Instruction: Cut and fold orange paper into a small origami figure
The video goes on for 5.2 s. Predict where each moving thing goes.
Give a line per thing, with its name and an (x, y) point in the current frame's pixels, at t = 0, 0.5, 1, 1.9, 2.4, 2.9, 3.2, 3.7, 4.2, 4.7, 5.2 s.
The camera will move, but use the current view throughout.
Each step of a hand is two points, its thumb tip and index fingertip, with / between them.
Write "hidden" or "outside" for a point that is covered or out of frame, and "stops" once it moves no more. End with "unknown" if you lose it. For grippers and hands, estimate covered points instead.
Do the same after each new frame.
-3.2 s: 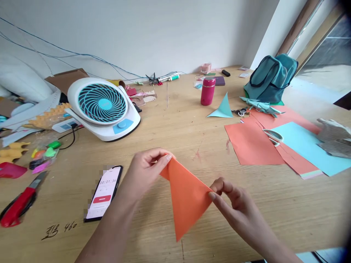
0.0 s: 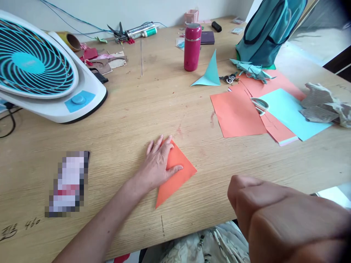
folded orange paper: (177, 174) (177, 165) (174, 153) (176, 164) (175, 165) (169, 169) (168, 167) (169, 166) (169, 164) (176, 164) (181, 177)
left hand: (180, 166)/(174, 144) (176, 164)/(176, 151) (175, 165)/(176, 153) (173, 159)/(177, 150) (174, 160)/(178, 154) (181, 153)/(178, 146) (179, 144)/(177, 142) (179, 140)/(177, 138) (174, 136)/(173, 137) (182, 190)/(179, 169) (168, 180)/(174, 179)

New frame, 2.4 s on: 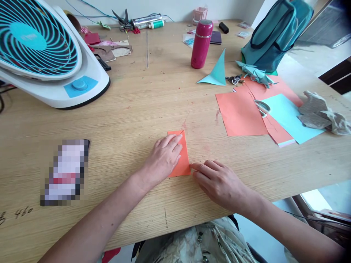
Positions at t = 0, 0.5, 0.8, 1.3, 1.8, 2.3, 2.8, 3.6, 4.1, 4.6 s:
folded orange paper: (180, 159) (173, 162) (172, 161) (172, 160) (173, 158) (180, 158) (189, 170) (184, 151) (179, 153) (174, 154)
left hand: (179, 154)/(183, 148) (186, 148)/(182, 141) (184, 139)/(182, 137) (184, 135)/(182, 133) (179, 131)/(178, 131) (185, 184)/(184, 163) (176, 172)/(182, 171) (160, 139)/(174, 142) (169, 148)/(169, 148) (163, 141)/(162, 127)
right hand: (198, 179)/(197, 181) (193, 169)/(190, 167) (192, 166)/(190, 165) (200, 186)/(192, 177) (201, 189)/(193, 186) (205, 179)/(199, 182) (212, 171)/(203, 164) (207, 140)/(204, 143) (211, 139)/(204, 144) (211, 166)/(202, 165)

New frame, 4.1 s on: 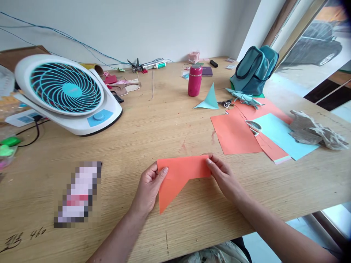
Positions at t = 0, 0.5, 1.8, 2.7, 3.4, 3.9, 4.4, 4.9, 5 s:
folded orange paper: (178, 172) (174, 174) (173, 173) (178, 177) (175, 174) (174, 174) (174, 182) (177, 179) (177, 179)
white-handled scissors: (252, 126) (252, 126) (249, 124) (242, 122) (249, 115) (220, 144) (192, 164) (195, 161) (194, 161)
left hand: (169, 168)/(170, 168) (165, 162)/(164, 150) (166, 166)/(159, 160) (172, 173)/(166, 166) (172, 167)/(167, 168) (171, 162)/(165, 162) (171, 167)/(169, 171) (168, 168)/(161, 174) (169, 171)/(164, 174)
right hand: (206, 160)/(201, 163) (207, 185)/(199, 184) (246, 120)/(247, 120) (244, 130)/(246, 127) (254, 122)/(254, 116) (210, 163)/(211, 155) (191, 183)/(194, 178) (189, 180)/(195, 176) (190, 178)/(195, 174)

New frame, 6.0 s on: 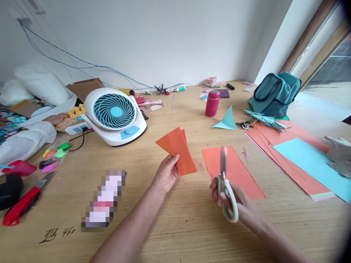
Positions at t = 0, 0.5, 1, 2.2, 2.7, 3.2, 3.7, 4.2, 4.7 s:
folded orange paper: (177, 148) (173, 147) (173, 147) (178, 155) (176, 154) (176, 155) (176, 154) (181, 157) (181, 157)
white-handled scissors: (225, 185) (208, 199) (208, 196) (210, 192) (212, 192) (213, 193) (213, 194) (214, 193) (215, 192)
left hand: (181, 155)/(181, 152) (173, 153)/(174, 147) (173, 153)/(177, 148) (186, 160)/(187, 159) (192, 165)/(189, 163) (190, 163)/(187, 161) (190, 164)/(188, 161) (196, 168)/(196, 164) (197, 169)/(196, 164)
right hand: (217, 192)/(213, 192) (214, 203)/(200, 222) (213, 200)/(200, 217) (217, 194)/(202, 213) (218, 193)/(204, 215) (220, 195)/(208, 218) (218, 196)/(208, 220) (220, 195)/(210, 217) (223, 195)/(212, 216)

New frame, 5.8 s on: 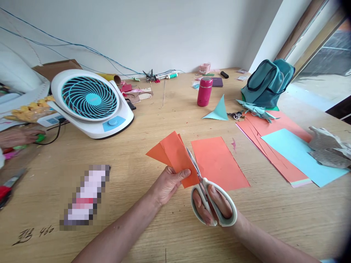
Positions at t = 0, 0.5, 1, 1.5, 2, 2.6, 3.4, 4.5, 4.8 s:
folded orange paper: (174, 156) (174, 154) (171, 154) (177, 161) (179, 162) (183, 165) (153, 152) (192, 170) (190, 169)
white-handled scissors: (203, 185) (204, 182) (202, 183) (204, 182) (206, 182) (208, 181) (205, 176) (225, 168) (222, 169)
left hand: (192, 171)/(193, 169) (192, 172)/(194, 164) (174, 155)/(179, 151) (181, 162)/(189, 165) (183, 164)/(188, 163) (185, 167)/(189, 162) (163, 151)/(162, 151) (181, 162)/(183, 154) (189, 167)/(193, 163)
right hand: (208, 185)/(197, 206) (209, 185)/(198, 205) (208, 185)/(198, 207) (211, 182)/(198, 205) (210, 183)/(200, 204) (209, 182)/(214, 217) (205, 186)/(194, 186) (205, 174)/(209, 174) (203, 175)/(207, 174)

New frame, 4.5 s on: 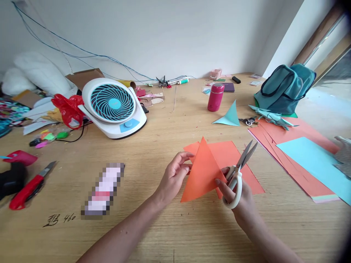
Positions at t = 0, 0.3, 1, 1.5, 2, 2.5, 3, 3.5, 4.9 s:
folded orange paper: (202, 173) (200, 172) (175, 157) (173, 157) (178, 158) (178, 158) (180, 160) (179, 160) (188, 177)
white-handled scissors: (236, 174) (233, 175) (206, 194) (200, 201) (204, 193) (206, 191) (208, 188) (207, 187) (225, 176)
left hand: (191, 165)/(194, 157) (199, 169)/(203, 167) (174, 155)/(178, 149) (173, 153)/(177, 149) (178, 152)/(180, 151) (177, 153)/(177, 154) (183, 159)/(182, 158) (182, 159)/(182, 158) (189, 180)/(194, 176)
right hand: (215, 178)/(219, 179) (213, 179)/(217, 179) (213, 197)/(196, 219) (205, 204)/(196, 229) (208, 199)/(193, 218) (211, 194)/(192, 213) (214, 191)/(198, 210) (213, 189)/(201, 211) (210, 186)/(209, 179)

